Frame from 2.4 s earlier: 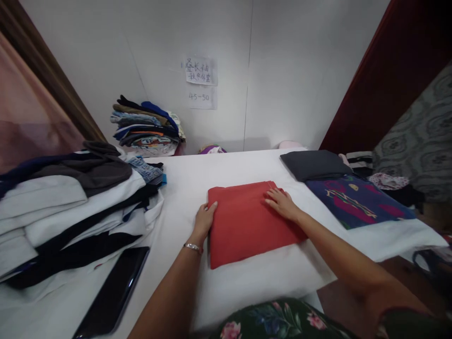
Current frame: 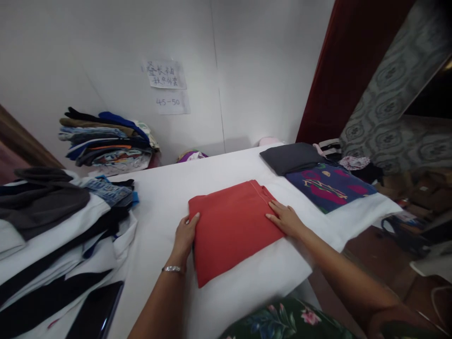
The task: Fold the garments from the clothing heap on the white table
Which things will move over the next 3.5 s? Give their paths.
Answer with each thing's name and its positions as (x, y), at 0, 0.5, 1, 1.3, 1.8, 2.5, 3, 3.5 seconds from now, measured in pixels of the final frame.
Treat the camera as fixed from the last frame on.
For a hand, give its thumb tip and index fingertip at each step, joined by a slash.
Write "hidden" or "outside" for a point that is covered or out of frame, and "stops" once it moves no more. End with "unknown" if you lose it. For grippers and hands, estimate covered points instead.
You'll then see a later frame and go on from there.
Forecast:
left hand: (199, 213)/(195, 215) (197, 212)/(194, 216) (197, 213)/(194, 215) (200, 214)/(198, 215) (198, 216)/(201, 216) (196, 200)/(197, 202) (196, 201)/(194, 199) (214, 208)/(211, 204)
right hand: (266, 215)/(267, 203) (265, 210)/(265, 195) (243, 219)/(242, 204) (223, 208)/(222, 194) (213, 207)/(215, 196) (215, 205)/(217, 195) unknown

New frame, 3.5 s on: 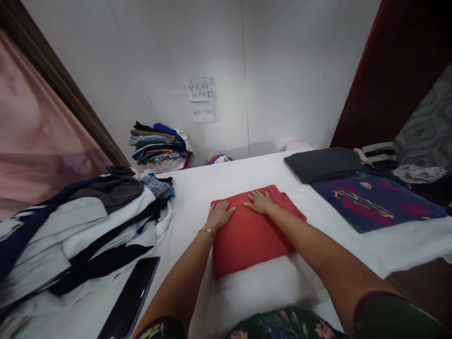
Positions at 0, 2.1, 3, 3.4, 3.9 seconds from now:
red folded garment: (253, 231) (257, 221) (359, 190) (363, 191) (369, 193)
left hand: (234, 208)/(232, 204) (228, 228)/(227, 226) (348, 192)/(343, 195) (346, 194)/(341, 194) (347, 199)/(339, 201)
right hand: (244, 204)/(246, 196) (319, 222)/(305, 200) (413, 196)/(416, 189) (356, 178)/(357, 168) (320, 183)/(319, 176)

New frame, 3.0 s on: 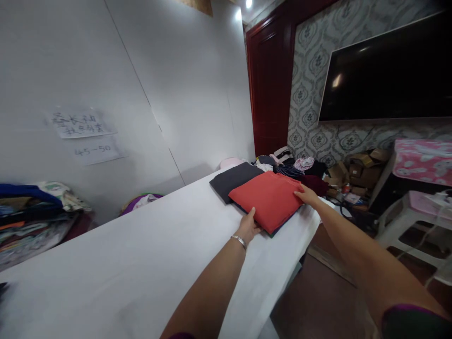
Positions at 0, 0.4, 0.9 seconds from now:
right hand: (295, 191)/(296, 185) (258, 192)/(258, 182) (238, 204)/(239, 196)

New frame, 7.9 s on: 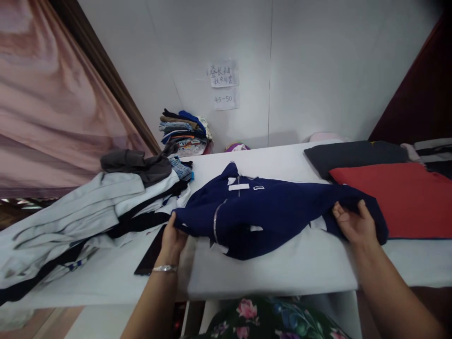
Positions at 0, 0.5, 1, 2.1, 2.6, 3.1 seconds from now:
navy zip jacket with white trim: (258, 212) (248, 218) (243, 225) (249, 226) (240, 236) (235, 246)
left hand: (176, 214)/(184, 208) (177, 219)/(182, 214) (196, 198)/(191, 197) (223, 187)/(223, 190) (218, 198)/(217, 201) (211, 201)/(212, 198)
right hand: (357, 200)/(345, 197) (312, 222)/(304, 216) (287, 182)/(284, 181) (285, 188)/(286, 181) (303, 180)/(301, 179) (304, 227)/(305, 234)

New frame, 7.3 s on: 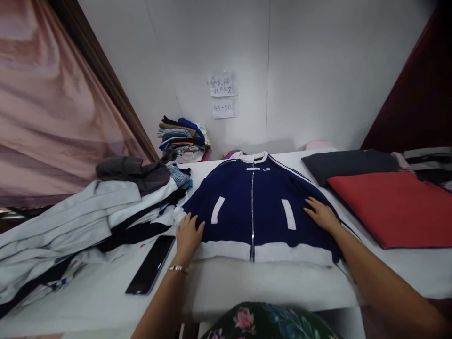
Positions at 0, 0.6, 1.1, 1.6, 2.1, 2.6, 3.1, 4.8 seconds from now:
left hand: (202, 222)/(197, 216) (196, 226)/(190, 227) (192, 223)/(192, 217) unknown
right hand: (305, 207)/(303, 200) (312, 208)/(309, 200) (323, 222)/(324, 210) (318, 236)/(308, 218) (358, 242)/(364, 225) (374, 252)/(373, 246) (400, 237)/(397, 239) (276, 244)/(264, 226)

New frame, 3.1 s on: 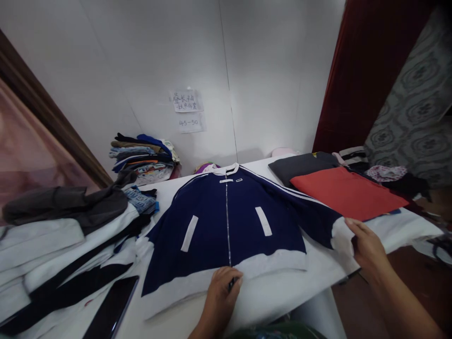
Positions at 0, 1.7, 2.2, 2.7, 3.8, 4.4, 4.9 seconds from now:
navy zip jacket with white trim: (227, 226) (223, 224) (219, 224) (218, 230) (214, 230) (209, 228) (208, 228)
left hand: (243, 279)/(244, 283) (191, 96)/(204, 102) (181, 112)/(185, 114) (204, 185)/(202, 186) (218, 254)/(222, 240) (215, 264)/(224, 251) (226, 257)/(229, 251)
right hand: (344, 219)/(343, 221) (253, 253)/(241, 237) unknown

